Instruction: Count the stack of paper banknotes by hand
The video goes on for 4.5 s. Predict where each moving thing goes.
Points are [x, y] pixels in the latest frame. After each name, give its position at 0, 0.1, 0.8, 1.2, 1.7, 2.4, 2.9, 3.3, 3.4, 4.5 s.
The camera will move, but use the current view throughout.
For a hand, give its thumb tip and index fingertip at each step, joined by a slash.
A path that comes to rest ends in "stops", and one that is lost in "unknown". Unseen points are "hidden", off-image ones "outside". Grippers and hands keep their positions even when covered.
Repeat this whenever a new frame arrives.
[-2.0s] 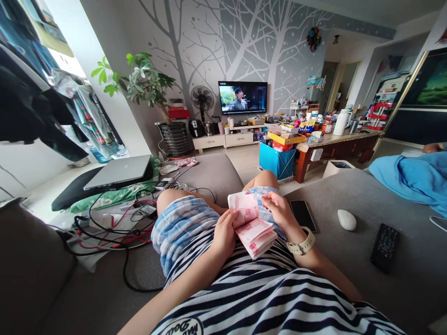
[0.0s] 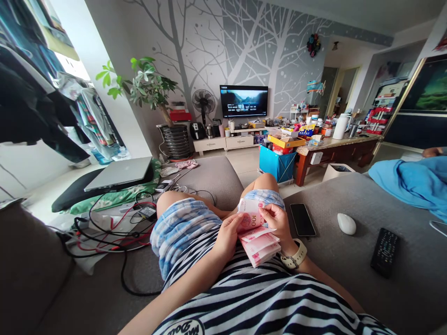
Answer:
stack of paper banknotes: [256, 232] [257, 232] [256, 230] [246, 226] [245, 217] [251, 218] [247, 223] [235, 220] stops
right hand: [260, 209]/[262, 216] [260, 209]/[262, 215] [266, 206]/[264, 214] [259, 235]/[247, 219] [245, 213]/[237, 208] [248, 201]/[238, 203] [248, 202]/[240, 194] [248, 253]/[240, 234] [248, 251]/[240, 233] [241, 233]/[240, 208]

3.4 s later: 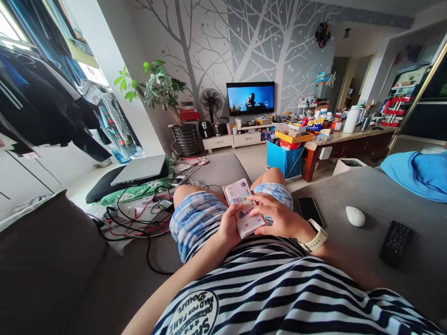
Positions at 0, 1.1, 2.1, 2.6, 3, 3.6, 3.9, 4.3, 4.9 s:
stack of paper banknotes: [244, 207] [242, 207] [248, 208] [266, 200] [264, 200] [264, 203] [257, 201] [247, 198] [250, 201]
right hand: [256, 234]/[249, 218] [249, 218]/[248, 196] [253, 195]/[249, 198] [271, 198]/[266, 196] [272, 197]/[266, 201] [270, 197]/[261, 194] [264, 200]/[264, 185] [256, 207]/[258, 188] [262, 199]/[266, 208]

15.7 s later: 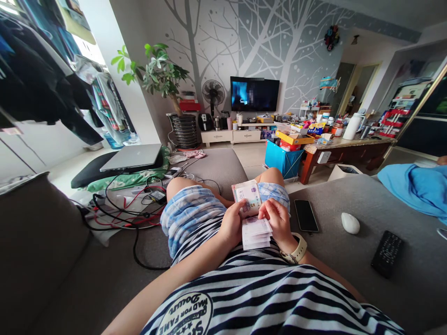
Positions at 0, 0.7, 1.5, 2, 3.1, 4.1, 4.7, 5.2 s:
right hand: [266, 202]/[263, 216] [262, 201]/[266, 211] [262, 203]/[261, 208] [259, 208]/[260, 215] [263, 202]/[265, 210] stops

